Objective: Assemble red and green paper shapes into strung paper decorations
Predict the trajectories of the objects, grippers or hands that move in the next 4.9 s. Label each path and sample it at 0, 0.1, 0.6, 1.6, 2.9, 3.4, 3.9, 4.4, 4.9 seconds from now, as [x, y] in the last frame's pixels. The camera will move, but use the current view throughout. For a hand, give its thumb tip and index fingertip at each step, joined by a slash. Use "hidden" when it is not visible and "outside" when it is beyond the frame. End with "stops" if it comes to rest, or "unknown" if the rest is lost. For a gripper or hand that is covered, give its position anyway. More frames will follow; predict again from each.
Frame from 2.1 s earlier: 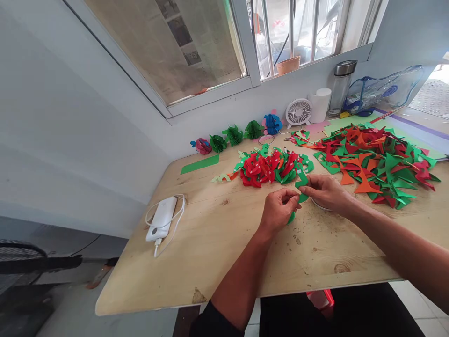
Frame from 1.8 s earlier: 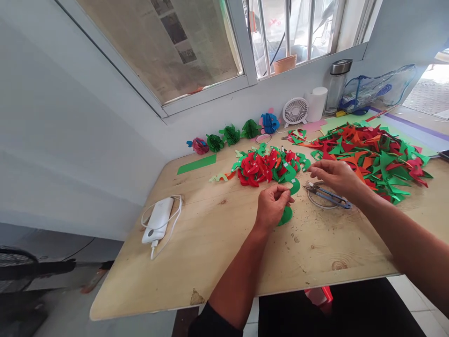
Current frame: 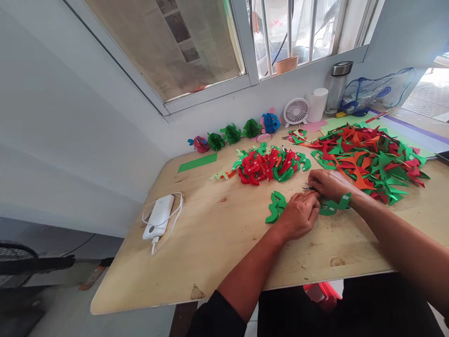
green paper cutout assembly: [333, 205] [333, 205] [333, 204] [288, 174] [294, 180] stops
left hand: [318, 211]/[322, 214] [318, 210]/[322, 214] [318, 209]/[322, 212] [290, 183]/[289, 183] [295, 189]/[295, 188] stops
right hand: [313, 183]/[313, 186] [313, 182]/[313, 187] [313, 183]/[314, 187] [302, 176]/[306, 181] [293, 185]/[296, 191] stops

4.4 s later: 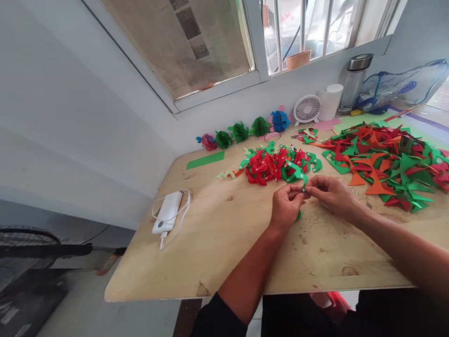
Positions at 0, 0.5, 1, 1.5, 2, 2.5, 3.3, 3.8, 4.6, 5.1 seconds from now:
green paper cutout assembly: [304, 182] [304, 182] [302, 181] [303, 181] [305, 182] [302, 178] [294, 191] [297, 195] [323, 215] [331, 221]
left hand: [309, 193]/[305, 192] [306, 192]/[304, 192] [305, 191]/[302, 191] [305, 190]/[303, 190] [308, 191]/[305, 196] [304, 186]/[297, 183] [297, 188]/[294, 179] [298, 186]/[294, 189] [327, 217]/[330, 219] [331, 227]/[337, 224]
right hand: [303, 188]/[307, 193] [304, 189]/[305, 194] [307, 189]/[305, 192] [308, 181]/[309, 183] [307, 184]/[313, 194] [307, 186]/[319, 196] [303, 193]/[308, 204] [316, 178]/[318, 187] [327, 185]/[324, 189] [325, 185]/[326, 190]

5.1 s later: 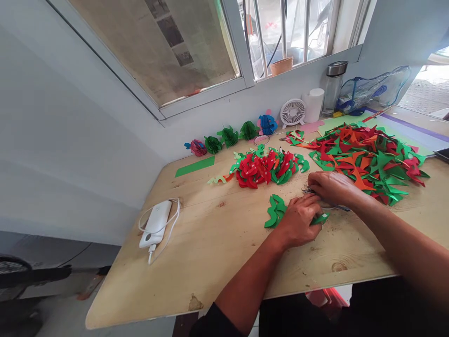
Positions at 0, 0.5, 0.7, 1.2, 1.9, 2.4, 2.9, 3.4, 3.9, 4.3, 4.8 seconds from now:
green paper cutout assembly: [319, 219] [320, 216] [319, 216] [314, 210] [299, 205] [302, 208] stops
left hand: [320, 225]/[325, 221] [321, 222]/[324, 220] [319, 222]/[324, 219] [317, 214]/[317, 213] [301, 191]/[297, 193] [304, 193]/[299, 195] stops
right hand: [312, 185]/[314, 189] [312, 185]/[315, 189] [313, 184]/[316, 189] [309, 176]/[312, 180] [296, 185]/[300, 189] [295, 189]/[296, 192] stops

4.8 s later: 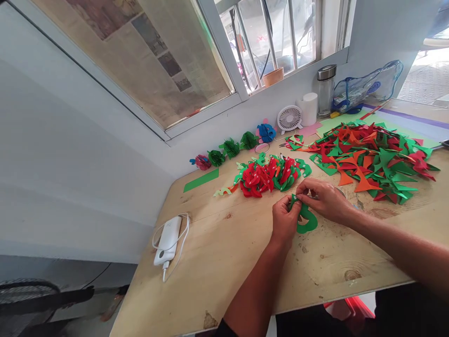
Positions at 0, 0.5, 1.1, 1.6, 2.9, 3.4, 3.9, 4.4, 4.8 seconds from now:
left hand: [305, 198]/[304, 202] [306, 199]/[303, 205] [303, 197]/[301, 206] [304, 197]/[302, 204] [303, 199]/[303, 204] [298, 197]/[298, 199] [298, 197]/[300, 200] [294, 195]/[296, 201] [291, 195]/[296, 202]

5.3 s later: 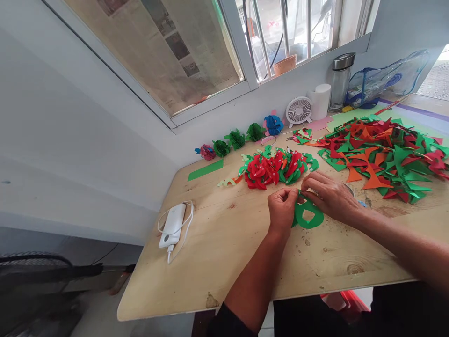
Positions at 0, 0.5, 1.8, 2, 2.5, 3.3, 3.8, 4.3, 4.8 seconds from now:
green paper cutout assembly: [307, 213] [304, 211] [303, 207] [302, 207] [306, 206] [297, 202] stops
left hand: [298, 189]/[302, 197] [297, 188]/[300, 197] [300, 192]/[295, 183] [301, 192]/[295, 183] [308, 193]/[302, 188] [302, 193]/[301, 192] [303, 195]/[304, 193] [299, 194]/[301, 192] [302, 197]/[306, 195]

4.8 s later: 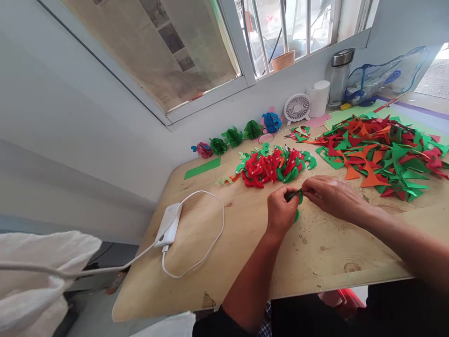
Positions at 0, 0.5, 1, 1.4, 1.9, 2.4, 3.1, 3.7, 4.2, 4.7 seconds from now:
left hand: [300, 195]/[304, 193] [300, 197]/[305, 195] [300, 196]/[304, 195] [298, 191]/[299, 190] [300, 191]/[301, 190] [297, 189]/[300, 195] [296, 187]/[299, 191] [296, 188]/[299, 192] [295, 188]/[297, 196] [291, 186]/[294, 192]
right hand: [308, 191]/[309, 197] [306, 190]/[308, 196] [306, 189]/[308, 196] [307, 185]/[304, 184] [301, 188]/[304, 192] [302, 187]/[304, 189] [301, 190]/[301, 192] [301, 191]/[301, 197] [302, 193]/[300, 197] [304, 189]/[296, 189]

